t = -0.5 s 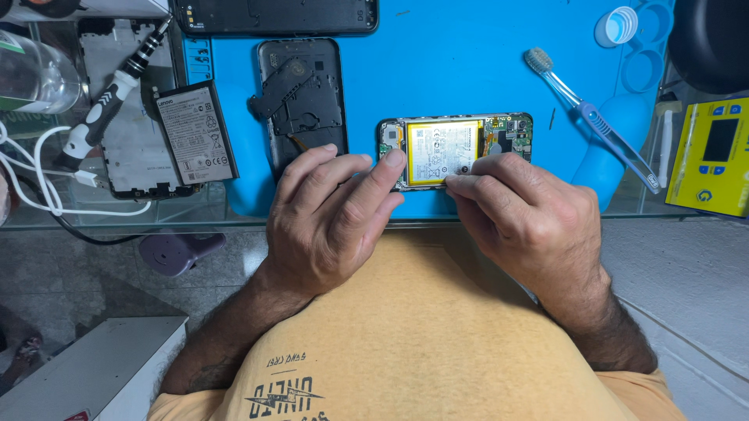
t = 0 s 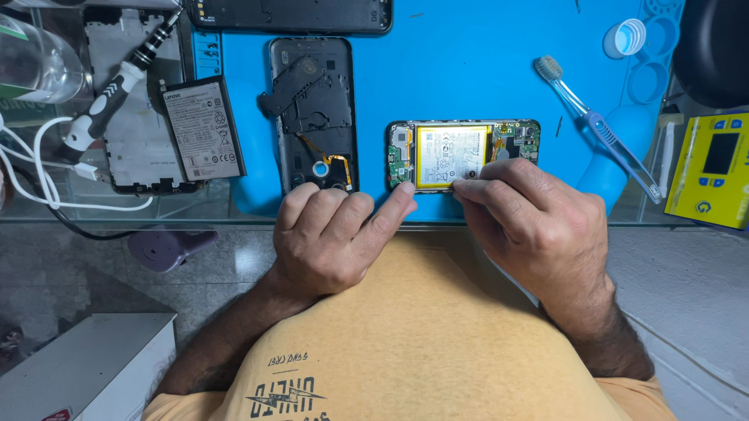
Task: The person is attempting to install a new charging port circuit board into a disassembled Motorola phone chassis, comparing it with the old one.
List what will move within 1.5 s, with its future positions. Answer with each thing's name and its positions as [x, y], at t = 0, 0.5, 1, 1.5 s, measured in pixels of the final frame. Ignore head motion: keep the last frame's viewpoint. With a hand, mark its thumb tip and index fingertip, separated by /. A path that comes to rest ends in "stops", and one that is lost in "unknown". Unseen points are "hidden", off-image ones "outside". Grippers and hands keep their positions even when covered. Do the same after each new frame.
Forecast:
left hand: [414, 204]/[412, 185] [413, 201]/[409, 184] [418, 206]/[406, 181] [405, 201]/[392, 184]
right hand: [460, 187]/[463, 186] [462, 188]/[466, 181] [442, 192]/[430, 178] [497, 228]/[490, 177]

